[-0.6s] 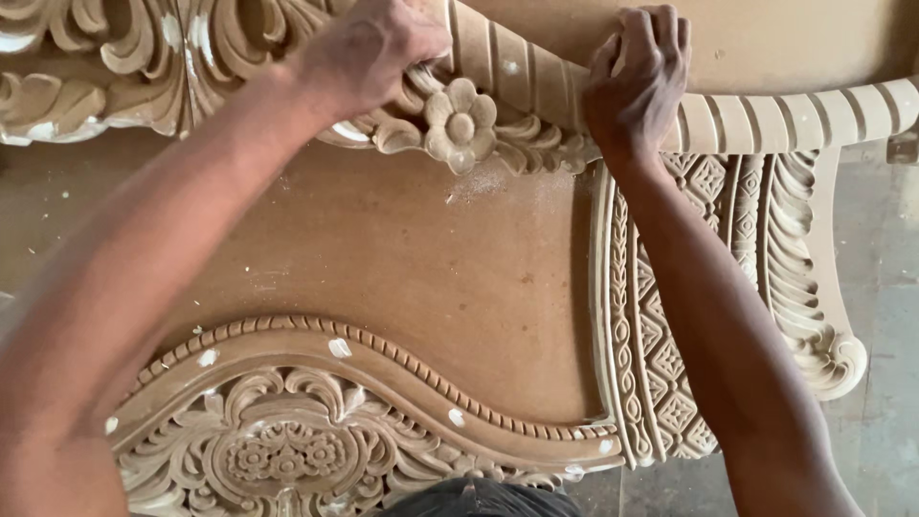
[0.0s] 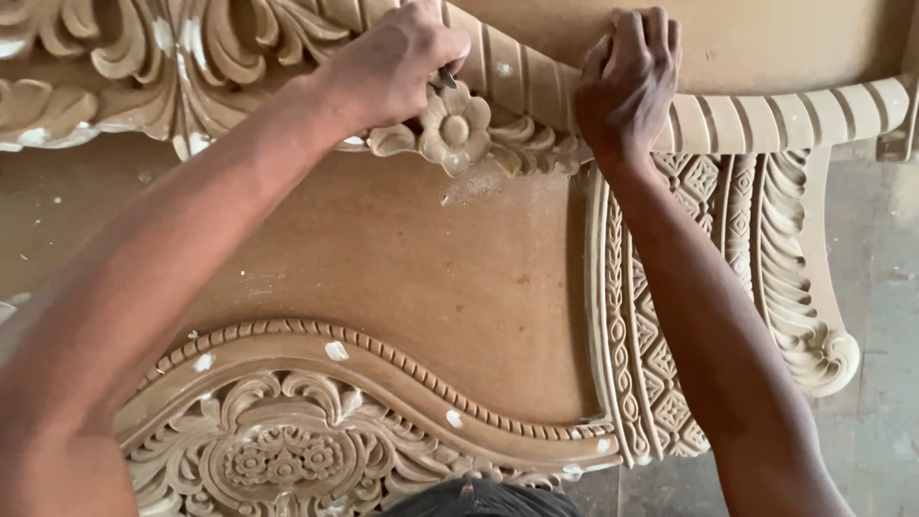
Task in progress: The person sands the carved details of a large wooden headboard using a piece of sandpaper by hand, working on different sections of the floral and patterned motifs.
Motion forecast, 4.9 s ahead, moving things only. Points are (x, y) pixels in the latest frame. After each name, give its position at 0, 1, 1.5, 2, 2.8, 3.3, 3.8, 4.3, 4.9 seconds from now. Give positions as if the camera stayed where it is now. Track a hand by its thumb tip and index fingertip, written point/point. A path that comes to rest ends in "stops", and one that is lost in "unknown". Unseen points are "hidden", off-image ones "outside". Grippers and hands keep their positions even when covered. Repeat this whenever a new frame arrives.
small folded piece of dark sandpaper: (445, 78) (412, 59) (437, 77) (421, 66) (419, 57) (418, 51) (440, 53) (421, 71) (432, 71)
left hand: (421, 62)/(427, 78) (419, 53)/(411, 55) (425, 47)/(418, 71) (404, 52)/(402, 65) (383, 31)/(385, 57) (410, 24)/(400, 51) (458, 41)/(447, 59) (442, 55)/(436, 80) (411, 19)/(394, 58)

